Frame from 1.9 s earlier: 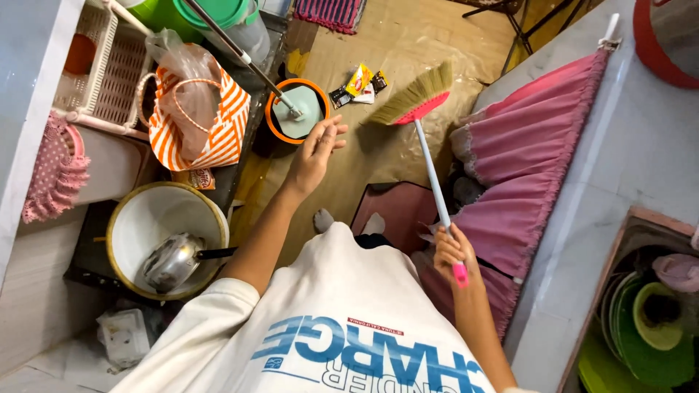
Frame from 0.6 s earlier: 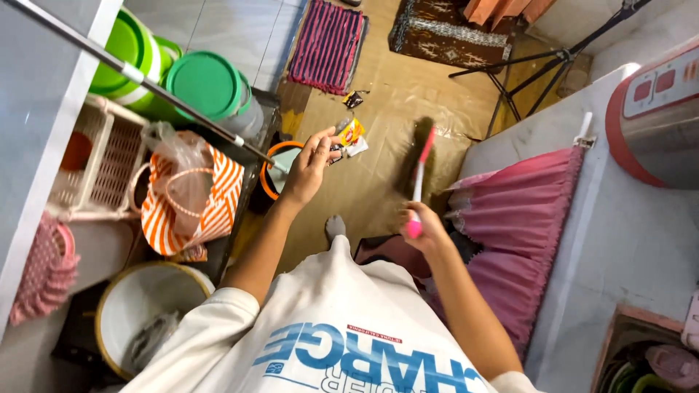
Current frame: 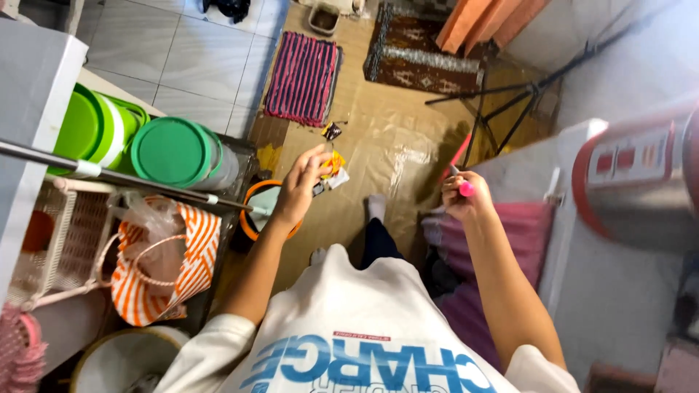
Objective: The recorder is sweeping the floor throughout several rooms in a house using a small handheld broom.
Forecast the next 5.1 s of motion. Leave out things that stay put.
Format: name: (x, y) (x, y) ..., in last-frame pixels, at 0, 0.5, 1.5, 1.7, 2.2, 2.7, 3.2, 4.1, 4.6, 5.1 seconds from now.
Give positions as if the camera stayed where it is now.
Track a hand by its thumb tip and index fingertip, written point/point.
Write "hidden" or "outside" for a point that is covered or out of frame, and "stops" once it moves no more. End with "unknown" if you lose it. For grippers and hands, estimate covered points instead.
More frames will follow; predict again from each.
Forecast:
straw broom with pink head and grey handle: (455, 167) (421, 122) (408, 88) (408, 98) (413, 100) (481, 24) (421, 58) outside outside outside
left hand: (312, 160)/(321, 148) (328, 88)/(330, 81) (317, 66)/(315, 65) (334, 48)/(333, 46) (327, 74)/(328, 71) (327, 74)/(325, 72) (357, 26)/(356, 27) outside outside outside
right hand: (456, 171)/(462, 179) (445, 147)/(457, 150) (444, 139)/(441, 122) (450, 146)/(444, 138) (432, 145)/(430, 142) (472, 76)/(474, 74) (474, 99)/(464, 98) (470, 21)/(461, 12) outside outside

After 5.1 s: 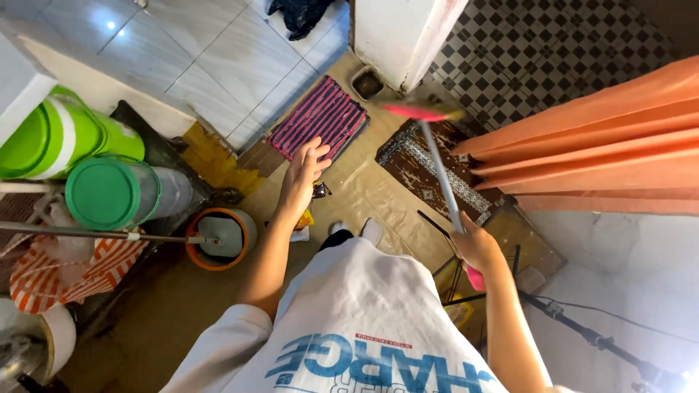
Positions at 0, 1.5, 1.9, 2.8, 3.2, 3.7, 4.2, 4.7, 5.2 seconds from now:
straw broom with pink head and grey handle: (439, 166) (351, 300) (318, 317) (318, 331) (368, 323) (359, 338) (272, 313) (315, 268) (238, 257)
left hand: (309, 150)/(317, 138) (229, 254)/(252, 235) (254, 283)/(275, 266) (248, 290)/(272, 271) (232, 290)/(255, 271) (233, 290)/(258, 270) (186, 270)/(212, 247) (145, 245)/(175, 221) (111, 213)/(138, 192)
right hand: (453, 234)/(461, 211) (331, 376)/(346, 356) outside/(321, 379) outside (335, 384)/(345, 368) outside (279, 357)/(278, 364) (299, 321)/(302, 322) (268, 293)/(268, 300)

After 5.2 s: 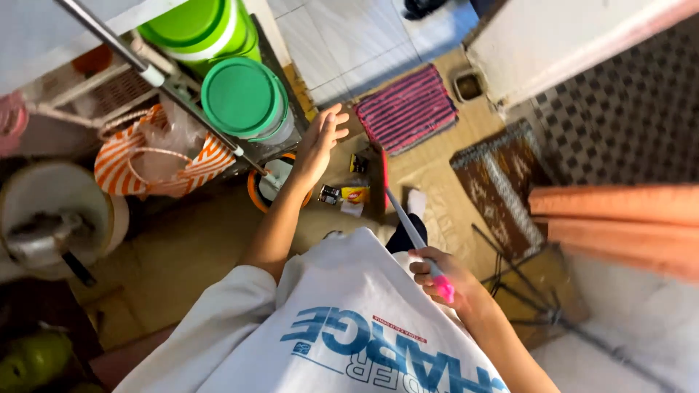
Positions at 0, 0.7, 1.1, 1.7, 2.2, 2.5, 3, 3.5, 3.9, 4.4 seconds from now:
straw broom with pink head and grey handle: (395, 205) (436, 137) (433, 247) (408, 121) (448, 109) (454, 171) (436, 78) (478, 203) (444, 181) (457, 114)
left hand: (328, 118)/(338, 107) (318, 203)/(310, 189) (334, 251)/(323, 234) (374, 211)/(355, 204) (418, 204)/(393, 201) (432, 222)/(407, 219) (448, 226)/(419, 221) (458, 222)/(432, 214) (484, 217)/(459, 210) (475, 200)/(449, 193)
right hand: (419, 250)/(417, 256) (502, 148)/(498, 163) (483, 199)/(485, 215) (469, 97)/(479, 91) (515, 70)/(531, 59) (494, 120)/(501, 105) (482, 79)/(494, 69) (510, 149)/(517, 147) (458, 130)/(461, 124) (512, 101)/(526, 87)

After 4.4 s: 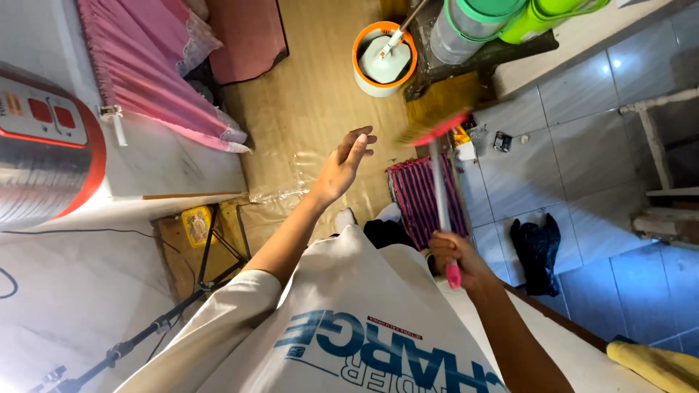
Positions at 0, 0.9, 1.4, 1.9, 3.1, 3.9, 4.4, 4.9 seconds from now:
straw broom with pink head and grey handle: (439, 175) (490, 158) (504, 139) (518, 108) (577, 156) (363, 207) (526, 159) (582, 131)
left hand: (363, 137)/(370, 129) (429, 108)/(427, 102) (484, 92)/(476, 89) (501, 93)/(490, 89) (515, 92)/(506, 87) (379, 134)/(377, 126) (506, 111)/(496, 109) (614, 73)/(599, 77)
right hand: (441, 229)/(453, 240) (508, 206)/(506, 211) (521, 189)/(524, 193) (538, 152)/(533, 154) (553, 208)/(561, 215) (398, 217)/(396, 221) (578, 192)/(567, 189) (587, 149)/(593, 156)

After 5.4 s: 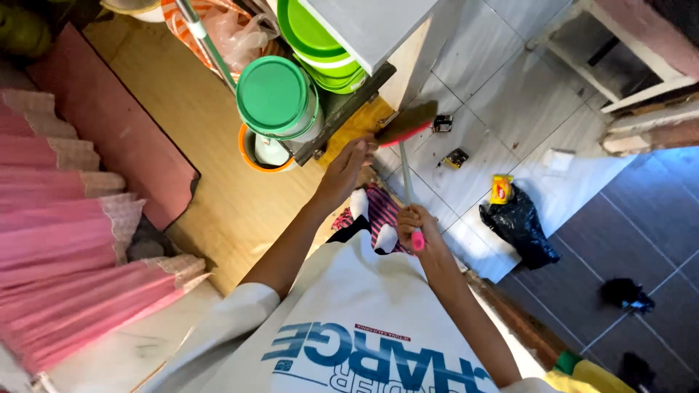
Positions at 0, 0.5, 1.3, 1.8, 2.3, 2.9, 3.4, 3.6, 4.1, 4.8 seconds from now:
straw broom with pink head and grey handle: (405, 166) (400, 159) (393, 160) (412, 153) (465, 183) (449, 213) (438, 166) (433, 167) (518, 119) (566, 115)
left hand: (359, 146)/(372, 139) (366, 110)/(379, 109) (372, 104)/(385, 102) (378, 108)/(391, 106) (385, 111)/(397, 110) (414, 117)/(424, 117) (430, 123)/(439, 124) (424, 112)/(434, 112) (451, 66)/(458, 69) outside
right hand: (405, 205)/(413, 214) (391, 201)/(395, 209) (390, 206)/(393, 214) (402, 193)/(410, 202) (436, 203)/(441, 211) (447, 256)/(449, 263) (434, 215)/(433, 222) (439, 208)/(438, 214) (495, 160)/(503, 173) (566, 158)/(572, 164)

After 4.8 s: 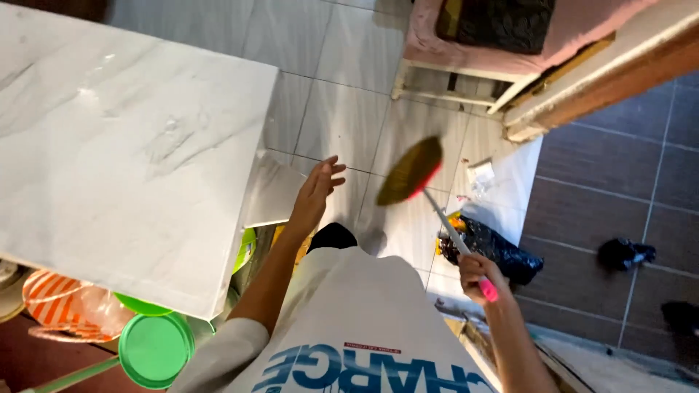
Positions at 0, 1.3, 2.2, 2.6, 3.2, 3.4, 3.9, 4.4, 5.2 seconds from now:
straw broom with pink head and grey handle: (437, 210) (437, 166) (513, 182) (479, 156) (488, 123) (507, 154) (532, 178) (522, 226) (586, 196)
left hand: (326, 167)/(337, 157) (423, 81)/(431, 90) (497, 90)/(497, 99) (515, 84)/(514, 92) (492, 75)/(488, 81) (510, 83)/(505, 92) (532, 94)/(528, 101) (583, 99)/(577, 109) outside/(682, 128)
right hand: (461, 251)/(469, 258) (436, 219)/(447, 228) (502, 223)/(504, 231) (489, 226)/(483, 226) (502, 165)/(493, 163) (524, 207)/(519, 205) (507, 239)/(508, 246) (528, 282)/(518, 282) (504, 200)/(516, 191)

